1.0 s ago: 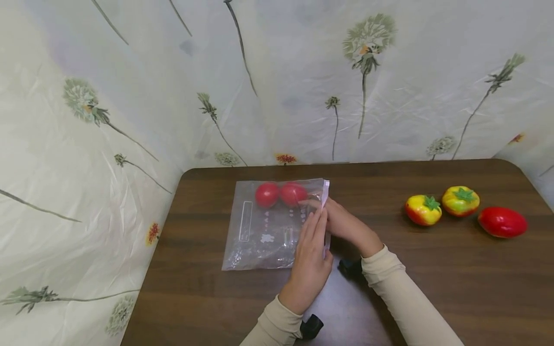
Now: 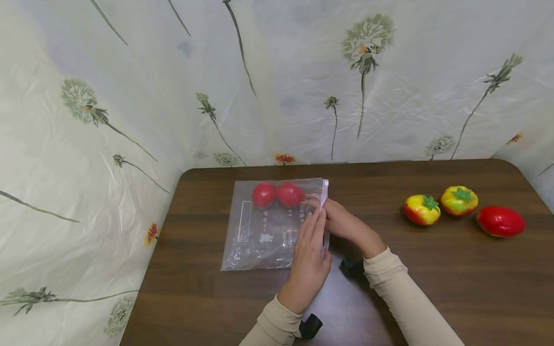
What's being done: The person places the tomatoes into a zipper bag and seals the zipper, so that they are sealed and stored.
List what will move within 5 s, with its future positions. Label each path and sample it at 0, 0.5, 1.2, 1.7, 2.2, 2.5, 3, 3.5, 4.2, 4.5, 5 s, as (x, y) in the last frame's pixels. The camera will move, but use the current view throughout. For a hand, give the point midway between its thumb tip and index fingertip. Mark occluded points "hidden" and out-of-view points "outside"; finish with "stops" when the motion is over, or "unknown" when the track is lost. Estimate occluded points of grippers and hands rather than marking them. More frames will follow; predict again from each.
yellow-red tomato with green top: (422, 210) (422, 210) (422, 210) (422, 210) (422, 210) (425, 208) (422, 212) (416, 213) (414, 212) stops
right hand: (315, 208) (325, 209) (338, 211) (362, 207) (397, 200) (418, 198) (437, 199) (425, 205) (422, 206) stops

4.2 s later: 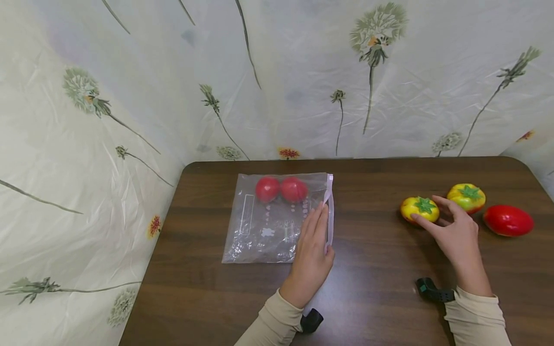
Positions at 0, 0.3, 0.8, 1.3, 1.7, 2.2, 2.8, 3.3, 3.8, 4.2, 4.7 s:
yellow-red tomato with green top: (420, 210) (419, 209) (416, 209) (404, 210) (391, 209) (369, 207) (344, 204) (333, 200) (326, 198) (324, 199) (319, 198)
right hand: (428, 204) (428, 204) (425, 204) (414, 205) (400, 205) (377, 203) (355, 201) (344, 197) (339, 197) (340, 200) (338, 204)

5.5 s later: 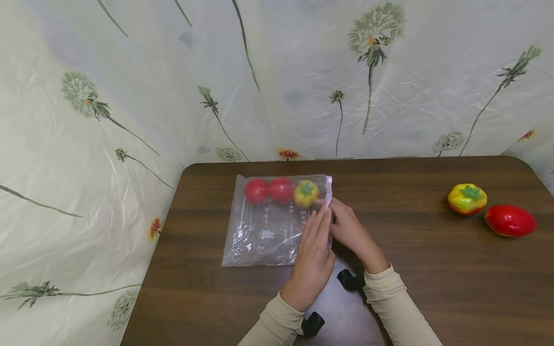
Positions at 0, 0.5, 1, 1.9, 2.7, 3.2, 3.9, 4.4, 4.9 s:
right hand: (326, 208) (324, 202) (322, 199) (328, 205) (337, 211) (350, 211) (398, 201) (449, 189) (474, 193)

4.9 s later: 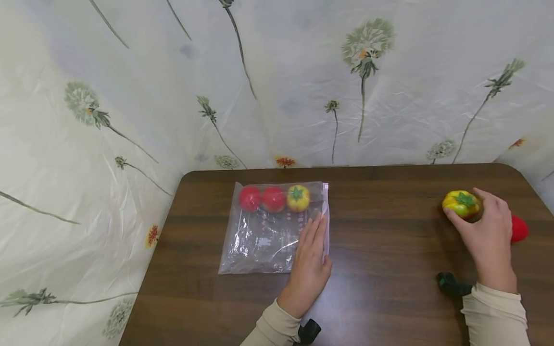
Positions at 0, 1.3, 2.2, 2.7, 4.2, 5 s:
yellow-green tomato with green top: (461, 205) (454, 204) (421, 203) (395, 205) (335, 225) (312, 220)
right hand: (466, 199) (460, 202) (429, 202) (404, 205) (346, 224) (329, 223)

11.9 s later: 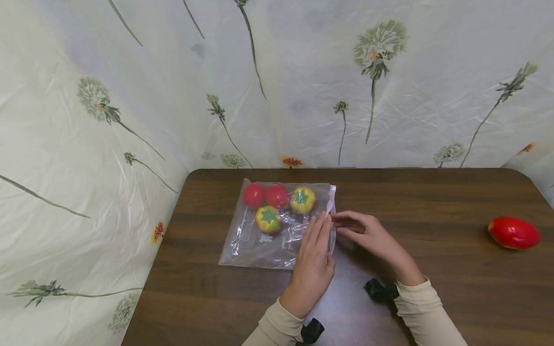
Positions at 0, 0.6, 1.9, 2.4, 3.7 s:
right hand: (344, 222) (366, 218) (435, 220) (483, 213) (521, 222)

